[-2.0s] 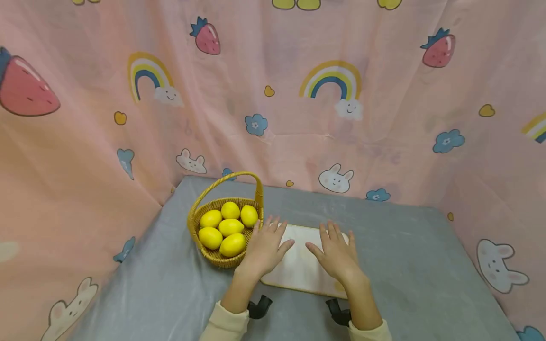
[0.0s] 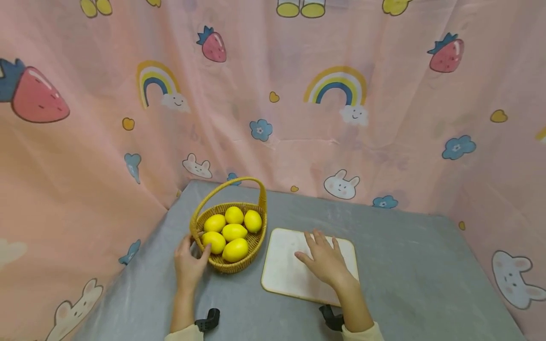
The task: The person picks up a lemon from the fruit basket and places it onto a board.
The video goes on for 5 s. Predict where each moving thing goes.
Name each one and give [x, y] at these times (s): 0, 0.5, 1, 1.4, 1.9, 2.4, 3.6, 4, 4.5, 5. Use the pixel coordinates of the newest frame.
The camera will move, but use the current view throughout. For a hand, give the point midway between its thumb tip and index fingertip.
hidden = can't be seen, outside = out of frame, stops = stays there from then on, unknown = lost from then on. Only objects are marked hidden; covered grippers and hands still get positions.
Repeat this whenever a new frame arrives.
yellow lemon: [235, 250] [235, 250] [235, 250] [235, 250] [235, 250] [232, 253] [229, 253] [230, 250] [251, 236] [301, 238]
right hand: [309, 242] [293, 240] [262, 240] [245, 243] [242, 244] [239, 250] [233, 254] [233, 247] [255, 231] [305, 233]

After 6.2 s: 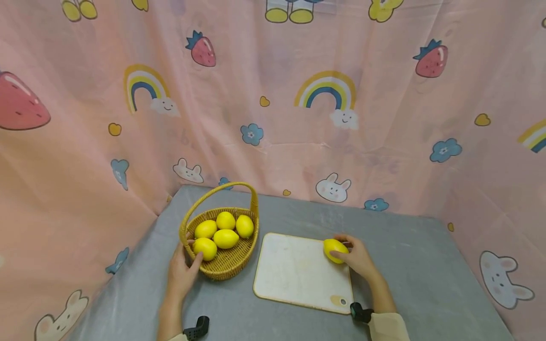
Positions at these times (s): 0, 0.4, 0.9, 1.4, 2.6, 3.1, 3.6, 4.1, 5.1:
right hand: [339, 242] [339, 242] [336, 231] [312, 220] [259, 220] [230, 236] [213, 243] [210, 247] [212, 255]

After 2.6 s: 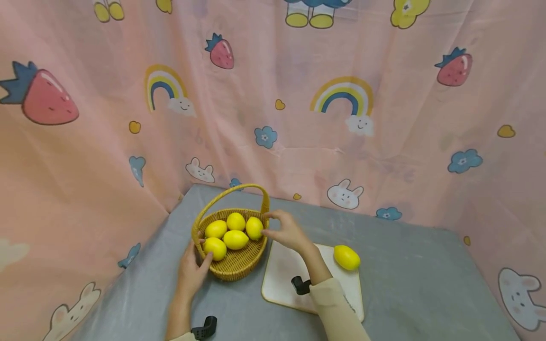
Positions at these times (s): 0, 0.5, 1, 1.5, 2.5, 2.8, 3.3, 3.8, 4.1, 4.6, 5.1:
yellow lemon: [215, 249] [215, 249] [215, 249] [214, 248] [217, 255] [218, 254] [224, 243] [241, 236] [264, 230] [297, 234] [316, 243]
right hand: [270, 223] [241, 238] [224, 243] [221, 247] [222, 256] [222, 254] [228, 242] [245, 232] [269, 226] [301, 231] [320, 239]

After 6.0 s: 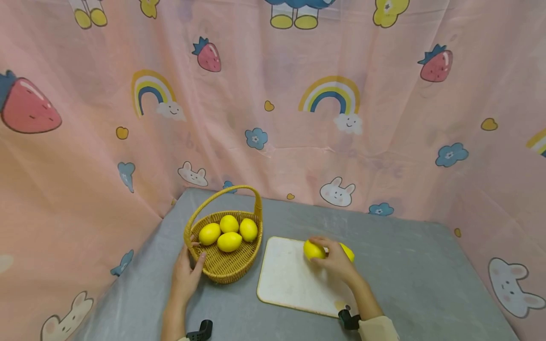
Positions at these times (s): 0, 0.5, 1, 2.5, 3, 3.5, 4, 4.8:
yellow lemon: [248, 229] [248, 229] [248, 229] [248, 229] [247, 229] [246, 228] [244, 227] [237, 246]
right hand: [317, 247] [316, 251] [316, 249] [257, 233] [253, 237] [252, 239] [251, 239] [242, 246]

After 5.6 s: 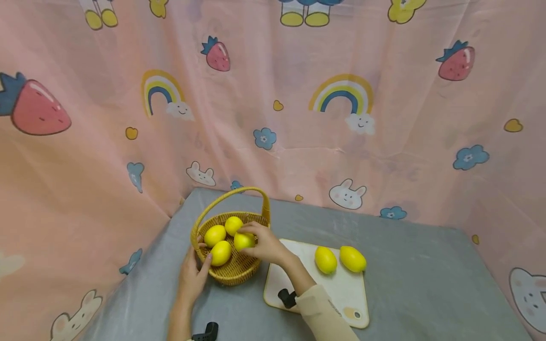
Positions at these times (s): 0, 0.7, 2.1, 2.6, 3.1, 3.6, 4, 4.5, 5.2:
yellow lemon: [244, 242] [267, 232] [293, 241] [295, 247] [296, 250] [298, 251] stops
right hand: [247, 239] [271, 230] [295, 238] [295, 243] [296, 248] [297, 250] [298, 256] [295, 252] [280, 238]

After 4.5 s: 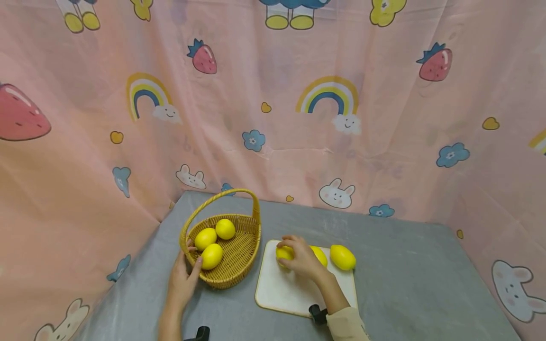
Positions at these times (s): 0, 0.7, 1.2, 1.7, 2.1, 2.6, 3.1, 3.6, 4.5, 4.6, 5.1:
yellow lemon: [212, 256] [212, 256] [212, 256] [211, 256] [211, 258] [214, 267] [217, 269] [215, 267] [265, 252] [273, 252] [309, 265]
right hand: [285, 252] [270, 238] [237, 245] [221, 253] [215, 259] [215, 266] [222, 265] [219, 265] [267, 245] [275, 246] [311, 258]

